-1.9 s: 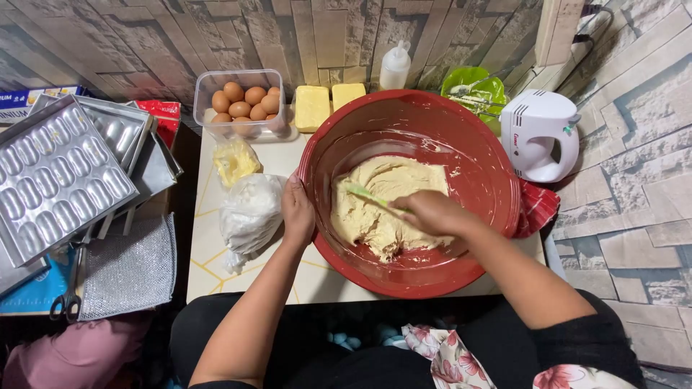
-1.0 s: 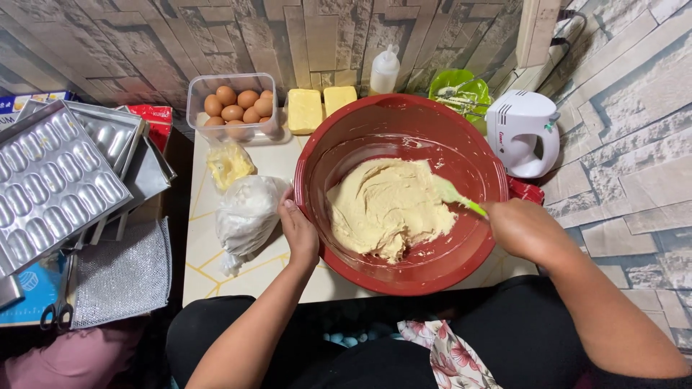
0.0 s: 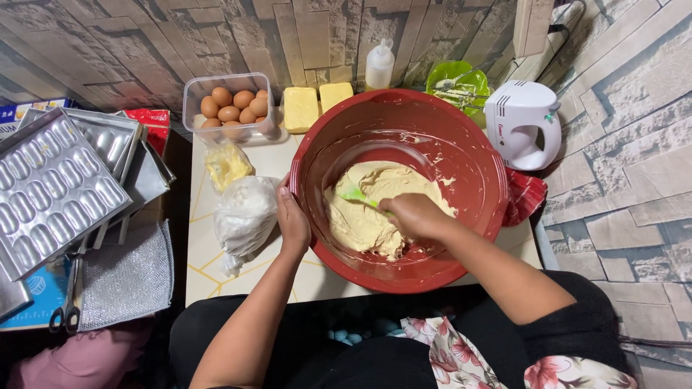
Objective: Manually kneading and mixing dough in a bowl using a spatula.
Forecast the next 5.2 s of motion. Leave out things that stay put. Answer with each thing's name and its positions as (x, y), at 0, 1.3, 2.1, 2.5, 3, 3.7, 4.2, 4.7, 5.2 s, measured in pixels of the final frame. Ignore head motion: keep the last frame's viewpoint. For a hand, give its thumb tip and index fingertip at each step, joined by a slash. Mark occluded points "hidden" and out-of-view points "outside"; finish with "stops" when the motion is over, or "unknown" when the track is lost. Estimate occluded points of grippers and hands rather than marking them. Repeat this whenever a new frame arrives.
green spatula: (370, 201) (379, 231) (411, 185) (455, 210) (400, 228) (389, 189) (392, 227) (375, 188) (408, 195)
right hand: (393, 223)/(383, 216) (395, 243)/(385, 233) (437, 195)/(430, 186) (501, 212)/(486, 210) (433, 224)/(417, 217) (423, 199)/(416, 191) (421, 224)/(410, 223) (393, 200)/(389, 194) (437, 204)/(433, 204)

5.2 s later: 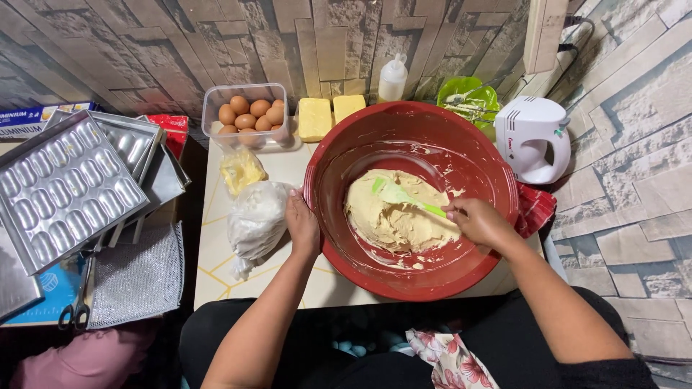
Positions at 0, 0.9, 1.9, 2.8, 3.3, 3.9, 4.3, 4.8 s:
green spatula: (419, 204) (472, 197) (395, 192) (471, 181) (474, 191) (434, 239) (391, 230) (405, 186)
pale yellow dough: (397, 212) (404, 203) (391, 204) (400, 205) (398, 206) (388, 206) (388, 199) (390, 199)
left hand: (292, 190)/(312, 187) (294, 200)/(301, 187) (298, 194)/(308, 178) (295, 187)/(306, 173) (296, 176)/(310, 164) (296, 179)/(310, 167) stops
right hand: (448, 215)/(445, 215) (493, 214)/(494, 220) (415, 213)/(412, 209) (497, 184)/(502, 187) (491, 177)/(485, 182) (454, 244)/(448, 233) (421, 240)/(415, 226) (432, 192)/(426, 190)

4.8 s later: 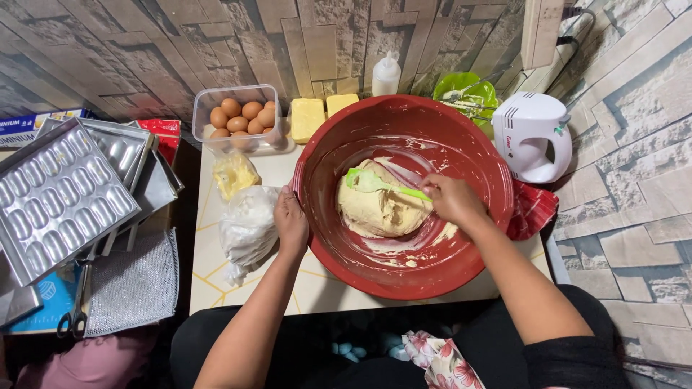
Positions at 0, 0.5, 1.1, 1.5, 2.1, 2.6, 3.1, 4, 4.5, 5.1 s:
large red mixing bowl: (403, 197) (402, 196) (403, 197) (402, 197) (402, 196) (391, 179) stops
green spatula: (398, 189) (397, 189) (418, 180) (467, 197) (445, 205) (406, 197) (374, 204) (444, 198) (431, 216) (381, 211)
pale yellow dough: (383, 202) (381, 202) (382, 200) (381, 200) (377, 199) (366, 192) (363, 193) (365, 194) (364, 195) (359, 190)
left hand: (287, 187)/(298, 175) (284, 185)/(295, 171) (285, 185)/(298, 171) (287, 184)/(300, 171) (286, 183)/(299, 171) (286, 206)/(288, 194) (285, 205)/(287, 194) (282, 202)/(290, 200) (280, 183)/(287, 169) (285, 188)/(285, 176)
right hand: (425, 194)/(419, 192) (428, 200)/(427, 195) (456, 187)/(448, 184) (496, 198)/(494, 197) (468, 205)/(464, 207) (419, 212)/(415, 202) (394, 233)/(392, 229) (476, 213)/(480, 211) (453, 217)/(451, 221) (399, 213)/(395, 214)

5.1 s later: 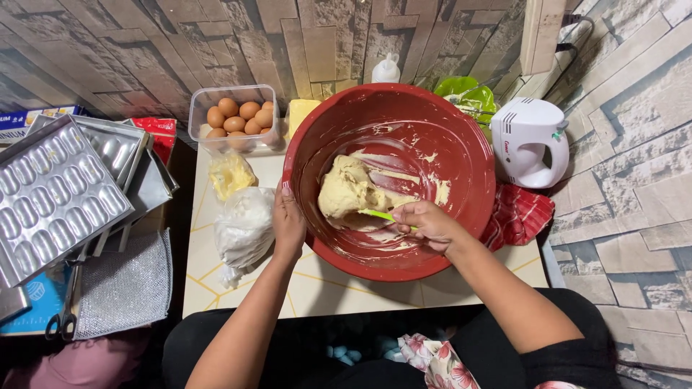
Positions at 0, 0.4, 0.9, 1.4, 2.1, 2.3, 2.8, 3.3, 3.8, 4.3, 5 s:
large red mixing bowl: (389, 182) (392, 182) (392, 184) (392, 183) (393, 185) (393, 185) (392, 183) (394, 186) (414, 218) (413, 224) (412, 228)
green spatula: (378, 214) (394, 182) (396, 178) (392, 174) (401, 168) (402, 162) (430, 164) (440, 176) (419, 175) (388, 200) (408, 216)
pale yellow dough: (357, 192) (359, 182) (360, 180) (360, 179) (363, 180) (363, 180) (363, 179) (365, 180) (382, 203) (379, 212) (381, 216)
left hand: (283, 189)/(283, 177) (291, 185)/(287, 171) (288, 186)/(286, 173) (287, 184)/(285, 171) (290, 192)/(287, 178) (290, 192)/(287, 177) (291, 191)/(288, 177) (301, 192)/(289, 177) (314, 194)/(312, 179) (303, 182)/(311, 171) (289, 185)/(303, 180)
right hand: (397, 216)/(392, 217) (413, 184)/(412, 189) (423, 201)/(420, 191) (421, 194)/(416, 187) (427, 186)/(420, 187) (430, 182)/(421, 181) (467, 177)/(461, 169) (461, 190)/(457, 191) (448, 184)/(443, 182) (410, 214)/(409, 210) (440, 229)/(435, 223)

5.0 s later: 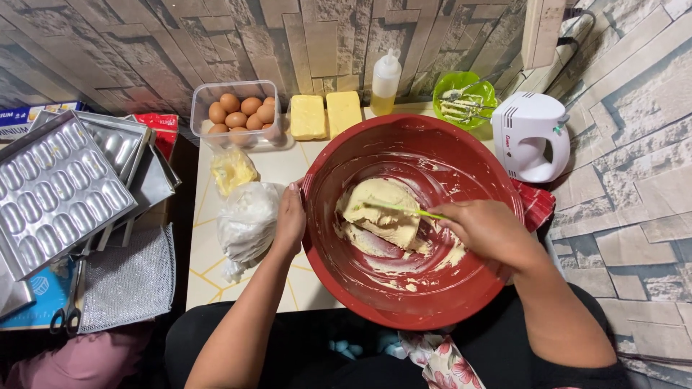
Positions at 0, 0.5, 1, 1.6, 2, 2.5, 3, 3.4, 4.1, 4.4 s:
large red mixing bowl: (413, 223) (412, 219) (415, 220) (409, 215) (406, 216) (410, 215) (408, 210) (410, 211) (402, 205) (407, 206)
green spatula: (410, 211) (440, 176) (386, 198) (419, 177) (453, 181) (412, 169) (398, 175) (410, 167) (408, 156) (381, 174)
pale yellow dough: (383, 211) (381, 209) (385, 207) (391, 188) stops
left hand: (291, 180)/(305, 175) (302, 207)/(298, 191) (303, 201)/(303, 185) (292, 176)/(307, 168) (298, 217)/(294, 200) (300, 216)/(295, 191) (298, 194)/(297, 173) (309, 209)/(297, 190) (298, 201)/(288, 184) (305, 188)/(299, 171)
right hand: (442, 223)/(437, 217) (461, 195)/(455, 188) (410, 211)/(402, 208) (453, 200)/(442, 187) (480, 207)/(471, 197) (442, 197)/(432, 181) (429, 198)/(417, 183) (434, 192)/(423, 174) (429, 180)/(419, 162) (408, 192)/(392, 181)

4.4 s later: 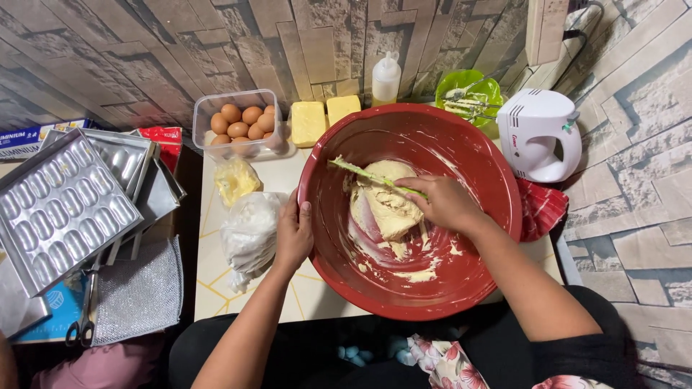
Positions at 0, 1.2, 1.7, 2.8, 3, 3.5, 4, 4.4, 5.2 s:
green spatula: (382, 180) (373, 194) (395, 166) (378, 189) (369, 191) (399, 159) (367, 202) (429, 249) (419, 249)
left hand: (305, 197)/(299, 181) (291, 192)/(295, 178) (297, 211)/(293, 195) (302, 211)/(298, 194) (297, 199)/(297, 182) (293, 185)/(297, 173) stops
right hand: (409, 198)/(393, 187) (408, 206)/(392, 198) (425, 186)/(413, 173) (406, 208)/(391, 195) (406, 206)/(391, 195) (427, 182)/(413, 166) (406, 211)/(390, 204) (462, 242)/(446, 242) (454, 243)/(433, 243)

